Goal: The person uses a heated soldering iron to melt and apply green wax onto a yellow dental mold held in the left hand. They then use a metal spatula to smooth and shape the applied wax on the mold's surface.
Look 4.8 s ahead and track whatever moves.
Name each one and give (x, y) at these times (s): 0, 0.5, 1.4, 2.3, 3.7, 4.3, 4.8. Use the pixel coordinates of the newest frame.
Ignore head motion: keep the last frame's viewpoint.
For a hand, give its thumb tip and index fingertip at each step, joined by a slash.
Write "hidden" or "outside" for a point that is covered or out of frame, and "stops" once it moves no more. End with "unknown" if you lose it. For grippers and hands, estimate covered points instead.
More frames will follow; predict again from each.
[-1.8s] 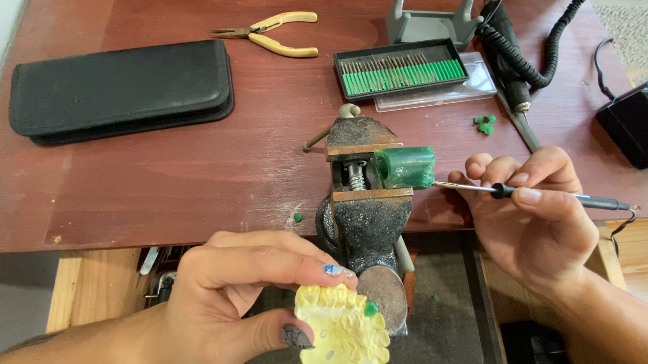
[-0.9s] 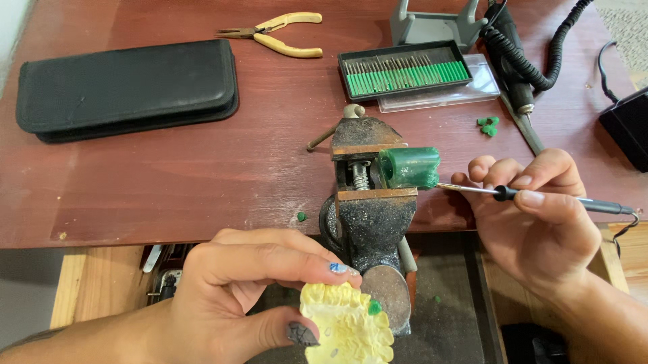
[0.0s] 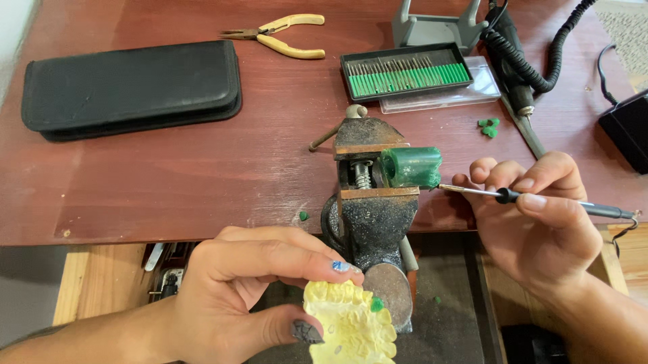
soldering iron: (538, 201) (538, 201) (525, 319) (516, 319) stops
left hand: (317, 326)/(342, 272) (317, 328)/(342, 273) (309, 312)/(345, 260) (305, 323)/(333, 272) stops
right hand: (526, 209)/(527, 198) (525, 208)/(527, 196) (519, 329)/(528, 311) (511, 322)/(517, 312) (507, 327)/(518, 314) (508, 322)/(516, 310) (511, 323)/(516, 309)

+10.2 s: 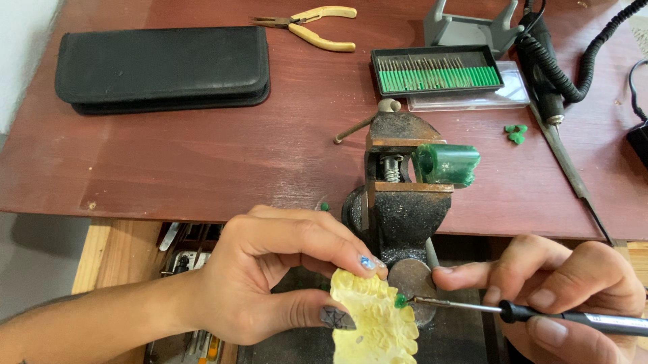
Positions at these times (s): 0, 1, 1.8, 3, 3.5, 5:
yellow dental mold: (376, 317) (376, 318) (374, 328) (397, 342) stops
soldering iron: (551, 317) (551, 317) (561, 288) (552, 313) stops
left hand: (338, 313)/(367, 265) (336, 310)/(365, 263) (345, 331)/(367, 288) (348, 355)/(367, 332) (348, 353)/(367, 332) (356, 349)/(370, 321)
right hand: (543, 321)/(549, 307) (543, 322)/(549, 307) (551, 293)/(542, 279) (548, 313)/(550, 311) (549, 317)/(550, 309) (542, 321)/(548, 310)

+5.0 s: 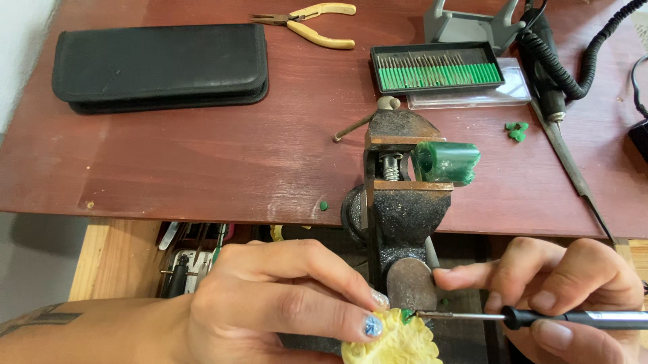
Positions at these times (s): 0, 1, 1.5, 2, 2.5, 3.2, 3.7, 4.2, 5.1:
yellow dental mold: (393, 346) (393, 346) (393, 346) (394, 347) (390, 348) (353, 308) (338, 290) (309, 319) (341, 336)
soldering iron: (554, 318) (557, 316) (557, 315) (558, 316) (566, 313) (581, 247) (562, 223) (548, 222) (569, 209)
left hand: (354, 353)/(369, 324) (349, 354)/(367, 324) (350, 356)/(368, 324) (347, 356)/(369, 326) outside/(367, 318) (334, 269)/(361, 247) (312, 249)/(372, 231) outside/(336, 264) outside/(359, 305)
right hand: (543, 323)/(550, 312) (550, 320)/(548, 311) (554, 320)/(551, 308) (553, 319)/(548, 309) (559, 316)/(556, 303) (567, 257)/(554, 242) (557, 232)/(542, 221) (545, 228)/(537, 218) (560, 217)/(555, 204)

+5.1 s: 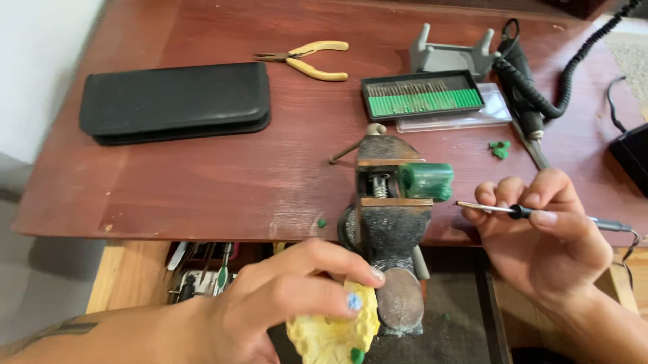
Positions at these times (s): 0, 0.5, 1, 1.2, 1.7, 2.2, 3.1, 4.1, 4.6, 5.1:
yellow dental mold: (333, 329) (351, 311) (362, 321) (362, 331) (336, 356) (335, 335) (337, 332) (338, 333) (337, 333) (333, 334)
soldering iron: (547, 215) (545, 207) (542, 205) (541, 204) (540, 205) (554, 268) (513, 322) (510, 320) stops
left hand: outside/(350, 304) (346, 345)/(345, 315) (358, 318)/(358, 318) (366, 318)/(368, 294) (355, 358)/(363, 335) (330, 328)/(338, 323) (318, 328)/(342, 323) (306, 340)/(343, 324) (299, 343)/(340, 324) (333, 333)/(341, 321)
right hand: (539, 223)/(534, 211) (537, 213)/(536, 202) (538, 210)/(535, 202) (538, 209)/(535, 203) (537, 209)/(532, 202) (551, 282)/(546, 261) (498, 339)/(506, 317) (497, 336)/(504, 316) (495, 334)/(500, 314) (495, 333)/(500, 309)

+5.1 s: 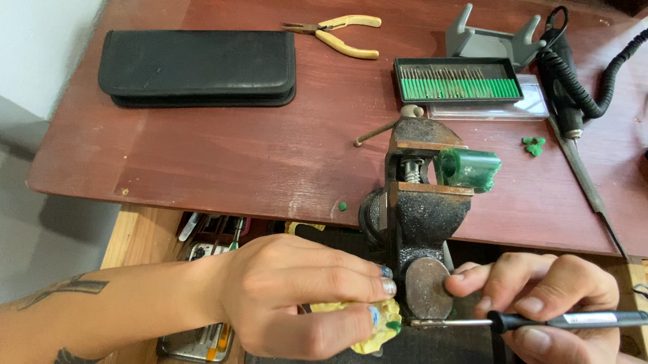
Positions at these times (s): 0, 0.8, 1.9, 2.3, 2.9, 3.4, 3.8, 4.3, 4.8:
yellow dental mold: (359, 322) (360, 325) (359, 327) (359, 328) (359, 328) (359, 328) (361, 316) (349, 299) (351, 310)
soldering iron: (542, 322) (537, 335) (537, 334) (538, 333) (538, 334) (541, 331) (585, 300) (579, 243) (560, 238)
left hand: (361, 321)/(367, 309) (369, 325)/(380, 301) (371, 328)/(364, 319) (371, 333)/(353, 328) (370, 333)/(355, 329) (368, 333)/(351, 330) (328, 329)/(358, 301) outside/(360, 247) outside/(376, 261)
right hand: (522, 337)/(533, 313) (523, 351)/(532, 336) (523, 348)/(532, 331) (522, 349)/(530, 329) (524, 350)/(530, 332) (525, 344)/(531, 326) (578, 311)/(573, 293) (571, 249)/(570, 239) (560, 252)/(548, 236)

